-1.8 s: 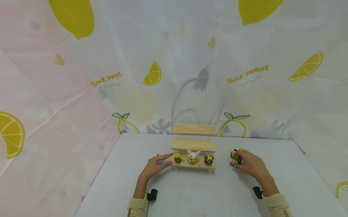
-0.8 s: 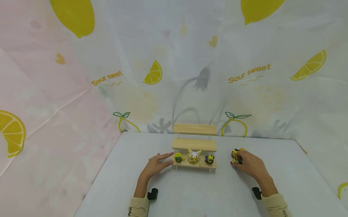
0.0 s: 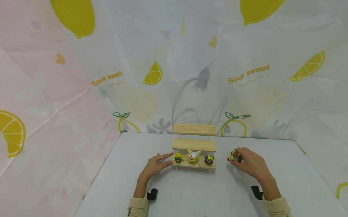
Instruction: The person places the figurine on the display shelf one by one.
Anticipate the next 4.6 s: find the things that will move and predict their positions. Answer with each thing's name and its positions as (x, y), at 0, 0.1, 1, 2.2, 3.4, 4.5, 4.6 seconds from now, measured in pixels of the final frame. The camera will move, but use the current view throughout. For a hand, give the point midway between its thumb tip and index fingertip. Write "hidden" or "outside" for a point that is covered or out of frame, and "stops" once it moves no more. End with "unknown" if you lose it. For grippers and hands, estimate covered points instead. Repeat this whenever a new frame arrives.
cream figurine with red and brown details: (233, 157) (233, 156) (215, 150) (184, 138) (179, 139) stops
right hand: (231, 160) (230, 159) (213, 154) (180, 141) (174, 142) (184, 140) (186, 141)

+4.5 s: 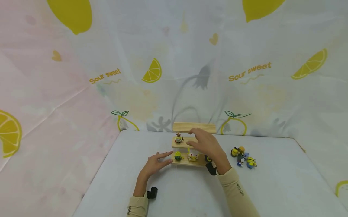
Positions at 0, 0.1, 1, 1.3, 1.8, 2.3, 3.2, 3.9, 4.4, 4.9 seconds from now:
dark-hooded Kuromi figurine: (240, 160) (240, 160) (240, 160) (240, 160) (240, 160) (240, 160) (240, 160) (241, 159) (239, 161) (232, 168)
right hand: (184, 139) (186, 140) (199, 143) (206, 144) (217, 148) (228, 153) (237, 161) (238, 161) (236, 163) (231, 168)

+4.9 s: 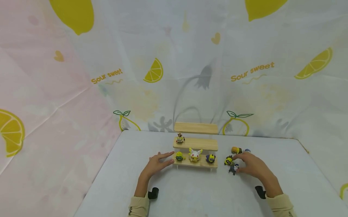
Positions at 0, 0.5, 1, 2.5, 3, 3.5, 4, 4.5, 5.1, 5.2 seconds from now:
dark-hooded Kuromi figurine: (234, 169) (234, 169) (233, 170) (234, 153) (225, 142) (214, 138) (204, 137) (198, 138) stops
right hand: (232, 168) (230, 173) (231, 174) (227, 155) (220, 144) (210, 139) (198, 138) (193, 139) (190, 142) (190, 141)

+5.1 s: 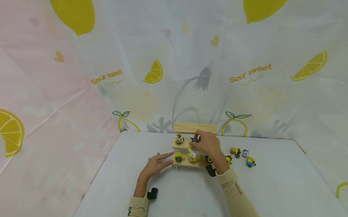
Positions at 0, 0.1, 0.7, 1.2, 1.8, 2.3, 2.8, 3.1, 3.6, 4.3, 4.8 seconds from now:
right hand: (189, 142) (189, 142) (191, 141) (203, 143) (215, 148) (222, 155) (224, 161) (223, 162) (222, 162) (224, 161) (226, 158)

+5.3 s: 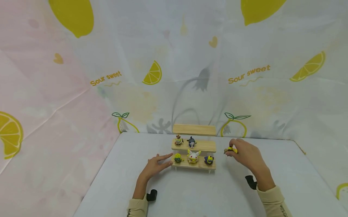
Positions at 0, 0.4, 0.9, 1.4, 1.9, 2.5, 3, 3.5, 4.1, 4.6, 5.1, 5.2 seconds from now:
yellow minion figurine in dark outfit: (231, 149) (227, 146) (216, 141) (209, 141) stops
right hand: (226, 153) (223, 149) (213, 143) (206, 142) (205, 143) (205, 144) (214, 146) (226, 149) (240, 157) (246, 159) stops

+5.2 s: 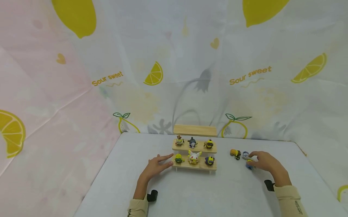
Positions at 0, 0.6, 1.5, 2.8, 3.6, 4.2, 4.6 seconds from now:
yellow minion figurine in blue overalls: (250, 164) (250, 163) (251, 164) (249, 157) (227, 133) (205, 122) (190, 121)
right hand: (246, 162) (244, 162) (247, 165) (245, 161) (224, 137) (201, 126) (186, 124)

